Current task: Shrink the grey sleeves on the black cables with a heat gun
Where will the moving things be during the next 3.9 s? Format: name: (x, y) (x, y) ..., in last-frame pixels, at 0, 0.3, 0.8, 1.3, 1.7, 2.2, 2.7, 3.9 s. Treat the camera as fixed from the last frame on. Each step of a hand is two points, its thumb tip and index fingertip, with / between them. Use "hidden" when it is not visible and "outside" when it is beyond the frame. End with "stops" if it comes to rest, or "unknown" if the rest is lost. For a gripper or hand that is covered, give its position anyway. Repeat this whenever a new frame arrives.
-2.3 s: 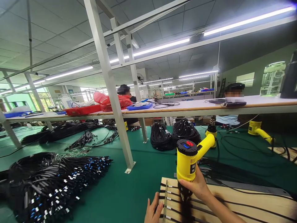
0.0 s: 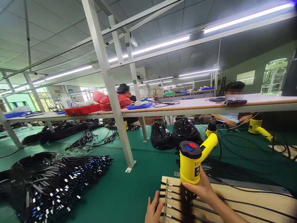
yellow and black heat gun: (191, 165) (192, 162) (186, 153) (191, 162) (200, 170) (197, 173) (194, 172) (191, 167)
left hand: (162, 200)/(162, 193) (162, 201)/(162, 193) (161, 201)/(160, 191) (162, 200)/(162, 192) (159, 208)/(157, 197) (160, 213)/(161, 200) stops
right hand: (185, 182)/(189, 167) (184, 179)/(188, 164) (178, 168)/(184, 156) (183, 182)/(188, 166) (192, 191)/(196, 173) (189, 194)/(193, 175) (185, 192)/(190, 176) (183, 186)/(187, 170)

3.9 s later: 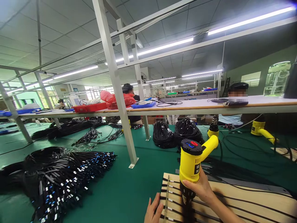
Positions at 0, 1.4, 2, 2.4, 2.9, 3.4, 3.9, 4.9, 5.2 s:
yellow and black heat gun: (191, 163) (200, 169) (199, 172) (197, 171) (195, 170) (194, 172) (194, 173) (195, 172) (200, 174)
left hand: (161, 203)/(161, 193) (162, 202)/(162, 192) (160, 209)/(162, 201) (160, 212)/(160, 199) stops
right hand: (184, 179)/(188, 165) (192, 189)/(196, 172) (192, 193)/(196, 174) (189, 192)/(193, 173) (188, 192)/(191, 172) (187, 193)/(190, 175) (186, 193)/(190, 175) (188, 193)/(191, 175) (193, 196)/(195, 177)

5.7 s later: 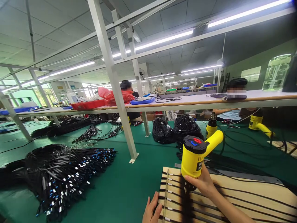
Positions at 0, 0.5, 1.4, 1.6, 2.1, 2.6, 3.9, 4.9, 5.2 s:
yellow and black heat gun: (194, 159) (195, 166) (197, 172) (197, 172) (196, 172) (194, 170) (195, 173) (200, 175) (195, 168)
left hand: (160, 204)/(160, 192) (161, 205)/(160, 192) (159, 213)/(159, 198) stops
right hand: (185, 176)/(190, 160) (187, 185)/(190, 169) (190, 194)/(190, 176) (189, 193)/(190, 174) (188, 194)/(190, 176) (186, 192)/(189, 174) (188, 194)/(190, 177) (193, 197)/(194, 182) (187, 188)/(190, 171)

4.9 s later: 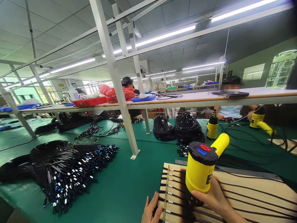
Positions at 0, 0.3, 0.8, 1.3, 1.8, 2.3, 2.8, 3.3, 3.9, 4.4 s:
yellow and black heat gun: (200, 170) (195, 164) (197, 169) (203, 176) (201, 179) (197, 175) (196, 176) (197, 176) (203, 177) (205, 176)
left hand: (160, 206)/(160, 192) (160, 205)/(160, 192) (160, 206)/(160, 192) (161, 207)/(159, 192) (158, 215)/(158, 200) stops
right hand: (193, 191)/(194, 177) (187, 182)/(190, 166) (190, 191)/(189, 173) (196, 197)/(196, 181) (193, 203)/(194, 185) (190, 199)/(191, 180) (188, 200)/(189, 181) (188, 201)/(189, 182) (195, 200)/(196, 182) (198, 201)/(199, 185)

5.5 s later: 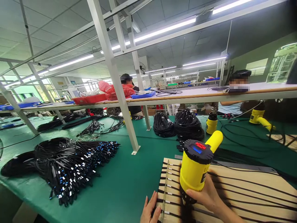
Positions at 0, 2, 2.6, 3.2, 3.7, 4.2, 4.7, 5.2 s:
yellow and black heat gun: (195, 168) hidden (200, 176) (197, 176) (194, 172) (195, 174) (198, 176) (203, 179)
left hand: (159, 207)/(158, 192) (156, 220)/(156, 201) (157, 222)/(156, 202) stops

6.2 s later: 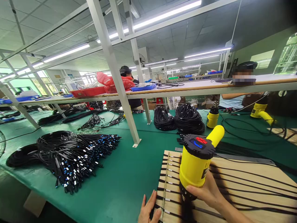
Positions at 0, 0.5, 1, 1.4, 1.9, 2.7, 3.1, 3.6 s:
yellow and black heat gun: (195, 165) (198, 169) (205, 171) (205, 177) (202, 177) (198, 177) (197, 178) (197, 180)
right hand: (188, 188)/(188, 172) (189, 193)/(190, 176) (196, 194)/(197, 178) (198, 205)/(197, 188) unknown

